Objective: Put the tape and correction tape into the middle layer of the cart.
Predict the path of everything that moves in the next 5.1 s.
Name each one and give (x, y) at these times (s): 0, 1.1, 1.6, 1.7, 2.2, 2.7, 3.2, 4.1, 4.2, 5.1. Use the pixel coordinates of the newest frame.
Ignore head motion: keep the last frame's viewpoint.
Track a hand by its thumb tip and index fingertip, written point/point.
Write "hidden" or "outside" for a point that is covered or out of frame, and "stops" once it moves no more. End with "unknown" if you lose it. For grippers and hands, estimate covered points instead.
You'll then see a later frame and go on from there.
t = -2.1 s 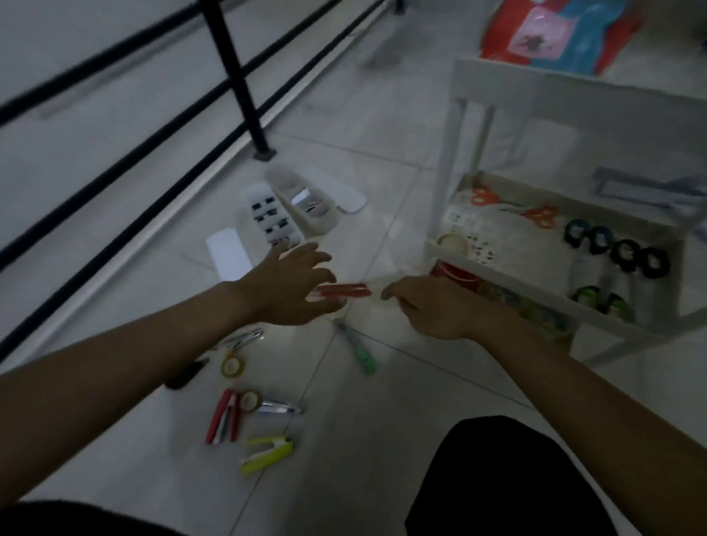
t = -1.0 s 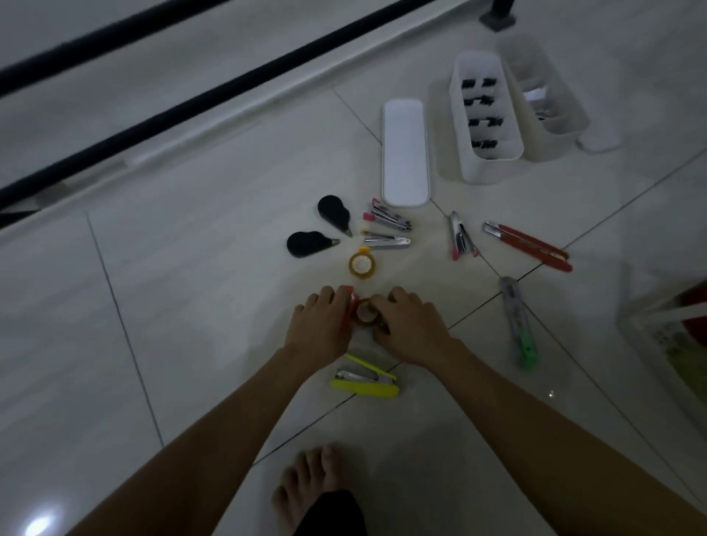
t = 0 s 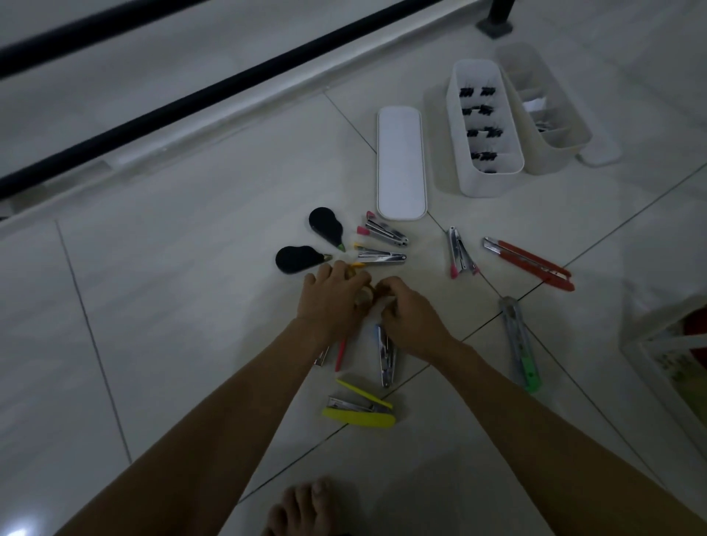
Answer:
small yellow tape roll: hidden hidden (253, 262) (240, 275) (219, 293) (216, 297) (216, 296) (278, 216) (307, 207) hidden
small yellow tape roll: (368, 295) (356, 299) (283, 261) (272, 269) (246, 284) (240, 289) (238, 290) (338, 203) (384, 197) hidden
green correction tape dispenser: (326, 225) (326, 225) (326, 225) (323, 223) (323, 220) (313, 235) (323, 227) (497, 186) (556, 181) hidden
gray and yellow correction tape dispenser: (298, 259) (298, 259) (298, 259) (298, 259) (291, 259) (291, 260) (289, 241) (630, 161) outside hidden
left hand: (372, 300)/(365, 276) (373, 305)/(357, 282) (242, 242)/(274, 251) (231, 253)/(263, 251) (211, 273)/(247, 261) (206, 276)/(243, 264) (205, 277)/(231, 280) (272, 167)/(348, 137) (307, 147)/(399, 114) unknown
right hand: (385, 308)/(377, 291) (400, 282)/(388, 271) (354, 252)/(344, 242) (341, 244)/(332, 231) (286, 277)/(290, 237) (278, 267)/(293, 238) (273, 238)/(294, 239) (624, 101)/(488, 78) outside/(567, 58) unknown

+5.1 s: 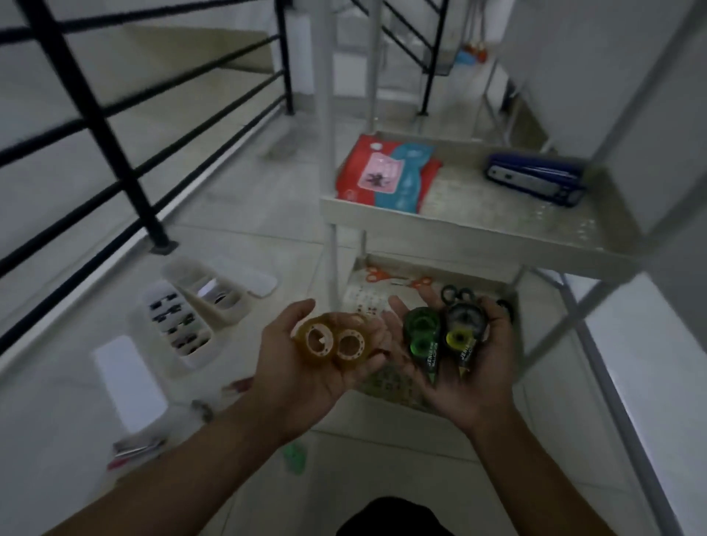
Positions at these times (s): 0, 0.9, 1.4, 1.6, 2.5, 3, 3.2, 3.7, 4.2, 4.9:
small yellow tape roll: (317, 340) hidden hidden (364, 295) stops
small yellow tape roll: (350, 345) hidden hidden hidden hidden hidden hidden hidden hidden (379, 313)
green correction tape dispenser: (423, 337) (428, 316) (430, 307) (429, 308) (404, 311) (415, 324) (410, 325) (412, 323) (404, 314) (403, 319)
gray and yellow correction tape dispenser: (464, 333) (470, 299) (441, 296) (459, 300) (444, 316) (439, 324) (435, 325) (435, 321) (428, 316) (431, 313)
left hand: (323, 304)/(364, 326) (405, 311)/(386, 284) (404, 285)/(403, 281) (425, 304)/(418, 285) (408, 306)/(389, 299) (412, 327)/(407, 315) (409, 328)/(399, 322) (416, 334)/(400, 334) (417, 326)/(399, 316) (395, 396)/(380, 341)
right hand: (477, 296)/(417, 290) (442, 282)/(451, 313) (436, 260)/(417, 287) (467, 271)/(430, 282) (453, 291)/(452, 288) (439, 322)/(438, 310) (440, 324)/(438, 310) (438, 321)/(439, 304) (435, 314)/(431, 299) (414, 341)/(415, 329)

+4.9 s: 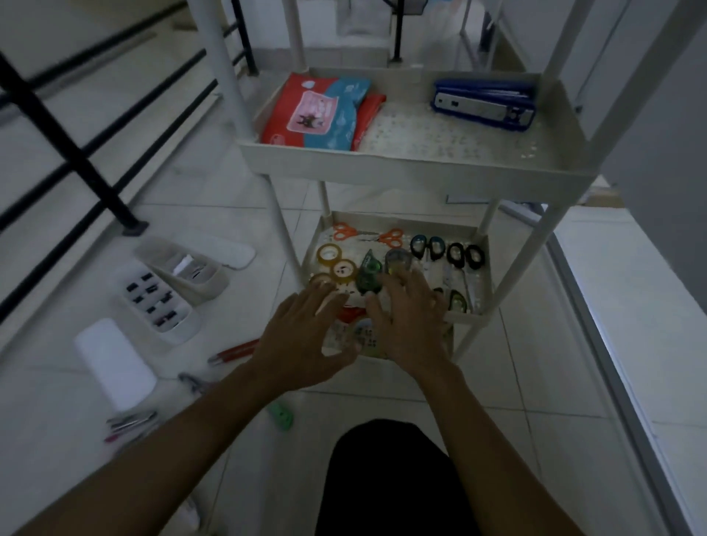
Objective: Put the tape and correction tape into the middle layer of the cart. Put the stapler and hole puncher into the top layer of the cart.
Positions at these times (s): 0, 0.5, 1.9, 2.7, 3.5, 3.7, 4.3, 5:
red stapler: hidden outside outside (79, 532) outside outside outside outside
small blue and silver stapler: hidden (152, 514) (163, 507) (118, 515) outside outside outside outside
neon yellow stapler: hidden outside outside outside (176, 475) (160, 469) (140, 478) (142, 488)
small orange and silver stapler: hidden hidden (128, 449) (128, 449) (128, 449) (128, 449) (113, 462) (131, 466)
left hand: (357, 349)/(342, 297) (158, 412)/(144, 386) outside (144, 501)/(107, 494) outside outside outside outside/(84, 516)
right hand: (373, 293)/(377, 281) (212, 356)/(209, 331) (181, 514)/(180, 484) (158, 514)/(154, 507) (165, 463)/(161, 483) (138, 491)/(162, 470) (130, 500)/(127, 454) (134, 491)/(128, 469)

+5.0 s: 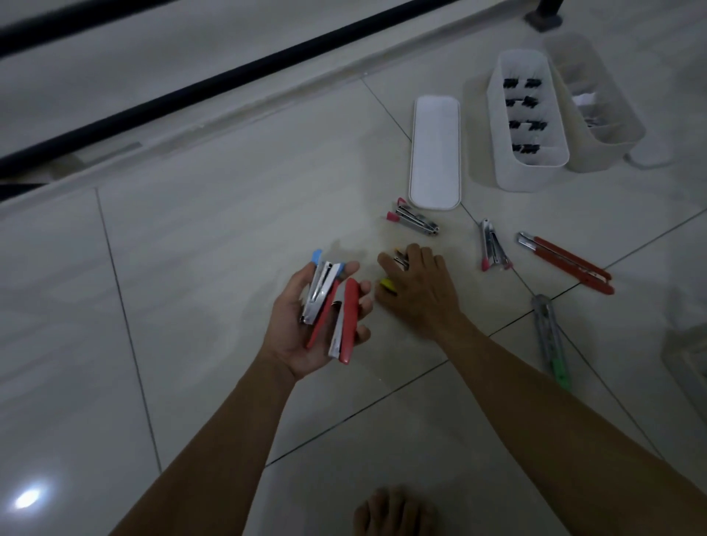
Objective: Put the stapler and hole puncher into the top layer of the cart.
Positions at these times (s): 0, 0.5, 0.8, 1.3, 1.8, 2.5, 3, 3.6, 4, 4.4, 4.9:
red stapler: (340, 320) (351, 317) (378, 307) (595, 206) hidden hidden hidden hidden hidden hidden hidden
small blue and silver stapler: (321, 287) (334, 286) (357, 275) (592, 107) hidden hidden hidden hidden hidden hidden hidden
neon yellow stapler: (389, 286) (428, 286) (477, 283) outside hidden hidden hidden hidden hidden hidden hidden
small orange and silver stapler: (401, 261) (424, 264) (442, 266) outside hidden hidden hidden hidden hidden hidden hidden
left hand: (323, 264)/(365, 269) (336, 261)/(376, 267) (353, 252)/(399, 257) (594, 59)/(653, 105) unknown
right hand: (385, 283)/(390, 258) (439, 243)/(427, 252) (494, 233)/(446, 233) outside unknown

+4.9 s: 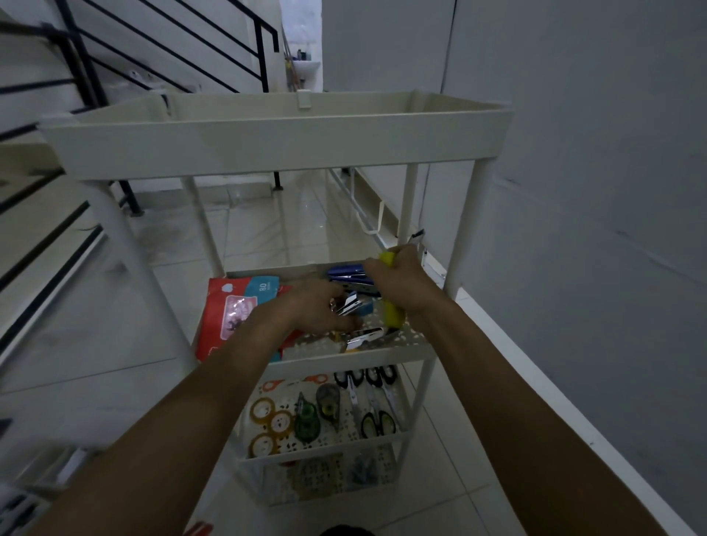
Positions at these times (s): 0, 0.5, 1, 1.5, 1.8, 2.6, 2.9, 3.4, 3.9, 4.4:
red stapler: hidden hidden hidden (323, 277) (351, 271) hidden hidden (318, 330) (350, 310) (315, 302)
small blue and silver stapler: (352, 304) (314, 255) (308, 288) (335, 271) (373, 254) hidden hidden (411, 314) stops
neon yellow stapler: (391, 293) (352, 301) (346, 310) (364, 315) stops
small orange and silver stapler: (366, 337) (366, 337) (366, 337) (366, 337) (366, 337) (366, 337) (366, 337) (366, 337) (366, 337) (345, 338)
left hand: (358, 319)/(340, 308) (325, 261)/(297, 260) (317, 295)/(303, 303) (349, 284)/(345, 285) (387, 290)/(368, 283) (368, 321)/(368, 274) (366, 323)/(368, 277) (338, 329)/(362, 284) (388, 307)/(379, 279) (350, 278)/(349, 267)
right hand: (368, 257)/(384, 254) (348, 315)/(344, 264) (361, 310)/(353, 293) (339, 260)/(347, 256) (362, 261)/(369, 252) (400, 318)/(385, 304) (396, 309)/(381, 292) (382, 363)/(373, 325) (389, 351)/(384, 323) (347, 341)/(352, 341)

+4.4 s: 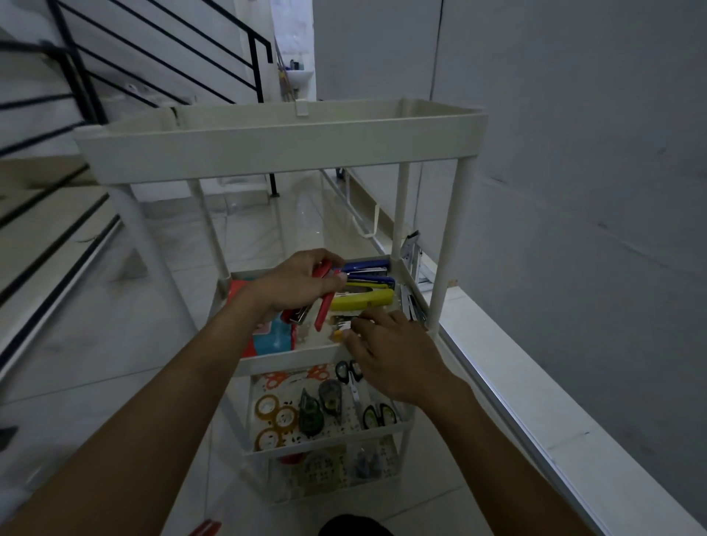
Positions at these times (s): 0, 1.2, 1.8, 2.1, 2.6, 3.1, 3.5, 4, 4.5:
red stapler: (316, 296) (357, 292) (351, 309) (357, 317) (363, 315) (364, 316) (366, 308) (364, 307) (373, 317)
small orange and silver stapler: (345, 329) (362, 332) (361, 334) (352, 336) (364, 341) stops
left hand: (348, 273)/(346, 262) (374, 286)/(363, 250) (348, 310)/(343, 289) (356, 320)/(349, 303) (349, 317)/(346, 293) (362, 332)/(361, 301) (366, 321)/(362, 268) (369, 325)/(374, 280) (375, 324)/(378, 286)
right hand: (347, 331)/(351, 332) (362, 336)/(373, 331) (363, 338)/(374, 337) (360, 344)/(365, 336) (352, 352)/(370, 341) (355, 344)/(390, 333) (345, 308)/(376, 313) (340, 299)/(390, 302) (398, 364)/(405, 334)

